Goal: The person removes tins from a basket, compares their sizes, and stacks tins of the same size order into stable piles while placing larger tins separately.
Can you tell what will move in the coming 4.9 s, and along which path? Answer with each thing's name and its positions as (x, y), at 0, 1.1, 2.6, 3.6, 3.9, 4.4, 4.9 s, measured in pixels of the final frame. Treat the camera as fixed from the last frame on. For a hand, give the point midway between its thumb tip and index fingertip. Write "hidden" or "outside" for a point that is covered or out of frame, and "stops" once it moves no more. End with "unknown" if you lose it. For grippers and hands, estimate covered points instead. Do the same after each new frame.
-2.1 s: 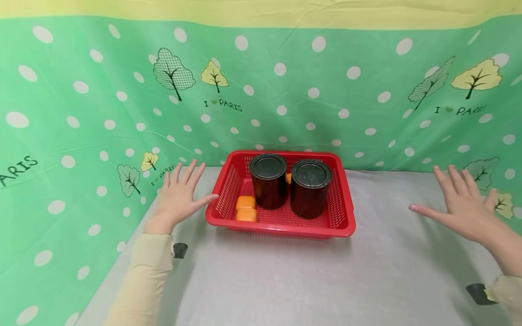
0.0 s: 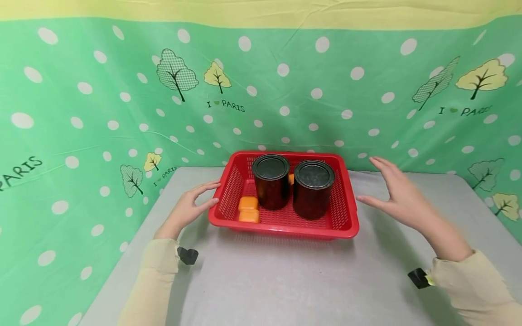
large black tin: (313, 190) (313, 190) (312, 190) (315, 190) (317, 187) (323, 180) (338, 173)
right hand: (363, 178) (329, 171) (317, 175) (322, 171) (325, 170) (335, 163) (356, 157)

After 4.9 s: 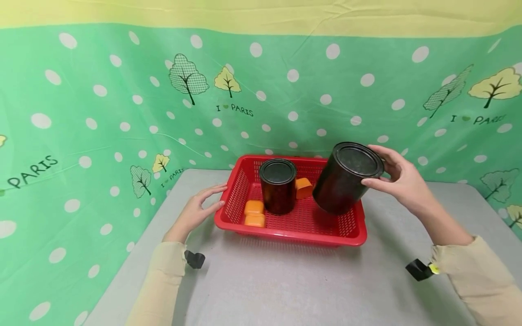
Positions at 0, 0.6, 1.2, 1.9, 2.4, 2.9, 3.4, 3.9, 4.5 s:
large black tin: (347, 178) (385, 173) (428, 188) (454, 196) (465, 199) (468, 202) stops
right hand: (365, 163) (411, 161) (461, 178) (488, 184) (502, 190) (501, 193) (497, 195) (505, 197) (509, 204)

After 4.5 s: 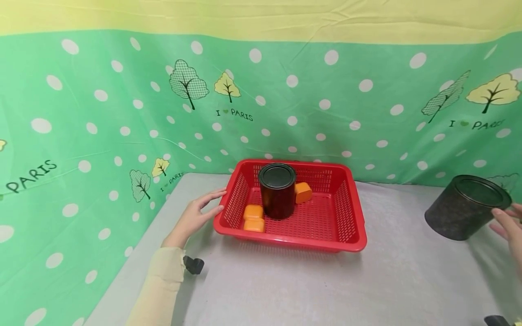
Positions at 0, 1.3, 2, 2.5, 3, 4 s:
right hand: (509, 208) (456, 215) (417, 204) (390, 194) (366, 179) (304, 158)

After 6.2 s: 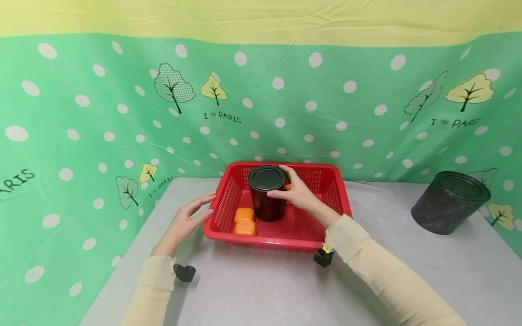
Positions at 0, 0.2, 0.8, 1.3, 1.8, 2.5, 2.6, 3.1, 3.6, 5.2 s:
large black tin: (268, 193) (268, 194) (267, 196) (267, 197) (267, 198) (268, 194) (268, 193) (280, 183) (304, 175) (410, 196)
right hand: (271, 179) (271, 179) (269, 183) (269, 185) (270, 184) (272, 176) (272, 174) (286, 166) (319, 156) (439, 187)

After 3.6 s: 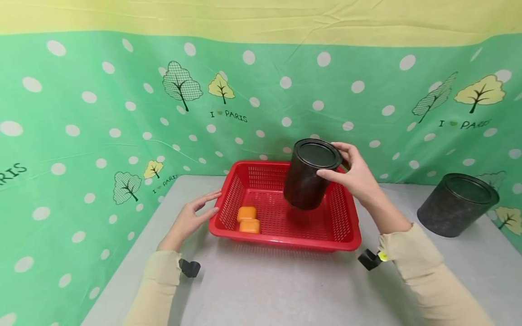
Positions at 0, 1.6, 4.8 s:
large black tin: (311, 174) (418, 197) hidden
right hand: (326, 156) (448, 188) unknown

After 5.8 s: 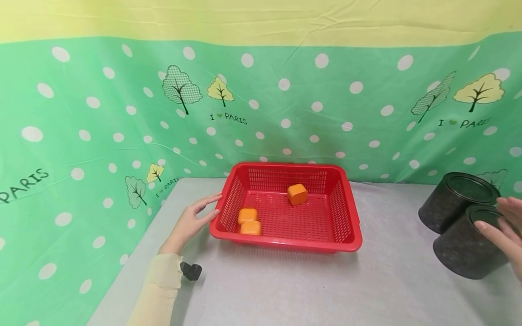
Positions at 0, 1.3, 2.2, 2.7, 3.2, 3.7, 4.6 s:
right hand: (494, 210) (396, 211) (338, 197) (290, 189) (252, 180) (236, 184) (234, 207)

